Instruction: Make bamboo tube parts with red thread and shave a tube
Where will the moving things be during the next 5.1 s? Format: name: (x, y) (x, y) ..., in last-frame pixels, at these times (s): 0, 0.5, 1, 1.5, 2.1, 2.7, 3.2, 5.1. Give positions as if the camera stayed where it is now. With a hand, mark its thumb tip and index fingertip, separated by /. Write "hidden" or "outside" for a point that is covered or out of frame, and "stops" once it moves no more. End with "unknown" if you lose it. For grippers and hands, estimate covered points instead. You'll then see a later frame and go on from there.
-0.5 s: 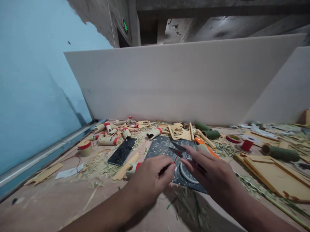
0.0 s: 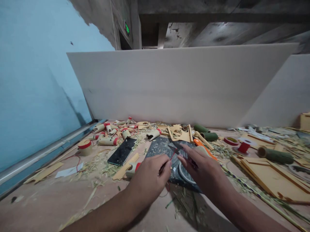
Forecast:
pink thread snips: (185, 157) (182, 157) (209, 141) (194, 151) (195, 146) (241, 155) (210, 188) (208, 187)
length of red thread: (170, 165) (172, 162) (158, 181) (171, 160) (165, 169) (161, 143) (161, 142) (157, 176)
left hand: (171, 163)/(167, 175) (170, 167)/(166, 176) (158, 158)/(154, 166) (167, 163)/(164, 173) (171, 160)/(168, 168) (167, 129)/(166, 136) (171, 129)/(172, 129) (160, 151)/(164, 153)
right hand: (181, 155)/(178, 147) (179, 158)/(173, 152) (196, 141)/(193, 140) (179, 154)/(181, 157) (181, 153)/(188, 158) (219, 147)/(225, 162) (210, 188)/(209, 189) (205, 107)/(203, 107)

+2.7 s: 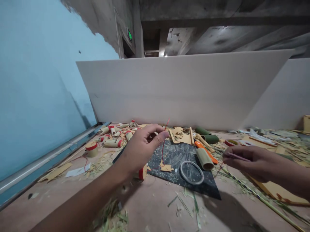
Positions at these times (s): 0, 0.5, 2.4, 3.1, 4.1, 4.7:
pink thread snips: (235, 156) (209, 188) (207, 186) (207, 186) hidden hidden
length of red thread: (163, 145) (164, 144) (160, 176) (168, 171) (172, 157) (171, 167)
thin bamboo stick: hidden hidden hidden (171, 170) (171, 156) (172, 168)
left hand: (169, 132)/(168, 139) (172, 133)/(173, 132) (162, 153)/(166, 154) (170, 162)/(168, 163) (167, 157)/(169, 158) (172, 168)/(171, 170)
right hand: (218, 149)/(224, 163) (211, 189)/(210, 189) (205, 110)/(204, 110) (175, 180)/(173, 184) (183, 159)/(174, 158) (180, 168)/(177, 172)

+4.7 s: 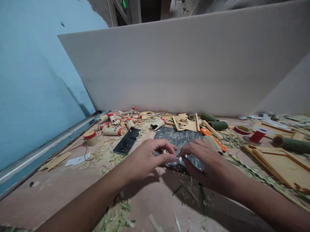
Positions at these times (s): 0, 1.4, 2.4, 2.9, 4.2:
thin bamboo stick: (176, 158) (161, 180) (167, 166) (167, 167) (174, 158)
left hand: (176, 158)/(175, 160) (179, 153)/(176, 148) (175, 154)/(180, 158) (176, 153)/(178, 152) (175, 150)/(175, 152)
right hand: (186, 158)/(182, 161) (180, 168)/(178, 174) (181, 160)/(183, 169) (181, 159)/(183, 169) (182, 154)/(180, 160)

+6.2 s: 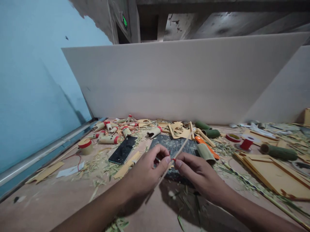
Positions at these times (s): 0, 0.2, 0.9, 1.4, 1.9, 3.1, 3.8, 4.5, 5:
short bamboo tube with red rim: hidden hidden hidden hidden hidden hidden hidden (140, 169) (151, 161)
length of red thread: (173, 160) (175, 160) (175, 163) (175, 162) (178, 156) (175, 177) (169, 157) (176, 118) (176, 86)
thin bamboo stick: (170, 164) (175, 171) (168, 163) (168, 159) (171, 152) (172, 154) (169, 155) (168, 111) (178, 59)
left hand: (170, 157)/(170, 160) (174, 163)/(175, 157) (173, 165)/(164, 175) (175, 164)/(166, 176) (172, 161)/(176, 166) (170, 166)/(170, 174) (161, 155)/(169, 159) (143, 176)/(148, 157) (147, 160)/(157, 149)
right hand: (175, 161)/(178, 173) (176, 161)/(180, 173) (177, 159)/(186, 172) (176, 162)/(184, 175) (179, 154)/(186, 172) (173, 167)/(182, 182) (168, 170)/(163, 174) (181, 131)/(180, 132) (184, 91)/(186, 93)

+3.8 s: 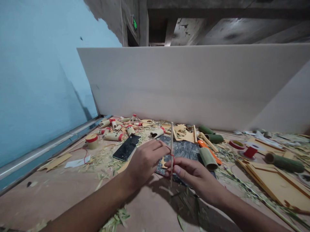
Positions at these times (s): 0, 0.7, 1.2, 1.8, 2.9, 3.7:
short bamboo tube with red rim: hidden (141, 168) (151, 161) (141, 140) (145, 144) (145, 144)
length of red thread: (172, 157) (181, 120) (183, 90) (183, 123) (168, 138) (166, 140)
thin bamboo stick: (172, 155) (174, 112) (188, 65) (179, 115) (166, 130) (164, 134)
left hand: (165, 154)/(172, 158) (145, 174)/(151, 155) (151, 158)/(160, 149) (146, 139)/(146, 133) (144, 147)/(149, 139) (150, 146)/(149, 141)
right hand: (171, 169)/(166, 172) (186, 133)/(185, 134) (192, 94)/(193, 97) (189, 132)/(187, 133) (181, 144)/(178, 145) (179, 146)/(175, 147)

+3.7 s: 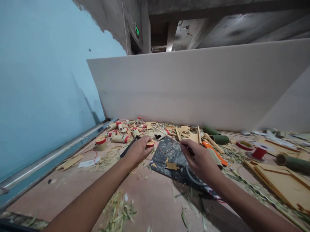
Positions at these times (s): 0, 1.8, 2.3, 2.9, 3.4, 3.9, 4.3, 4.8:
short bamboo tube with red rim: (150, 145) (149, 145) (149, 145) (149, 145) (149, 145) (149, 145) (151, 144) (167, 168)
length of red thread: (170, 140) (166, 146) (168, 147) (167, 148) (167, 148) (168, 148) (184, 135) (204, 118)
thin bamboo stick: (167, 135) (167, 141) (169, 139) (167, 141) (168, 141) (172, 136) (176, 134) (202, 114)
right hand: (182, 146)/(179, 147) (183, 147)/(179, 148) (184, 146)/(181, 147) (183, 146)/(180, 147) (183, 146)/(180, 147) (186, 143)/(182, 143) (188, 141)/(185, 140) (203, 126)/(204, 128)

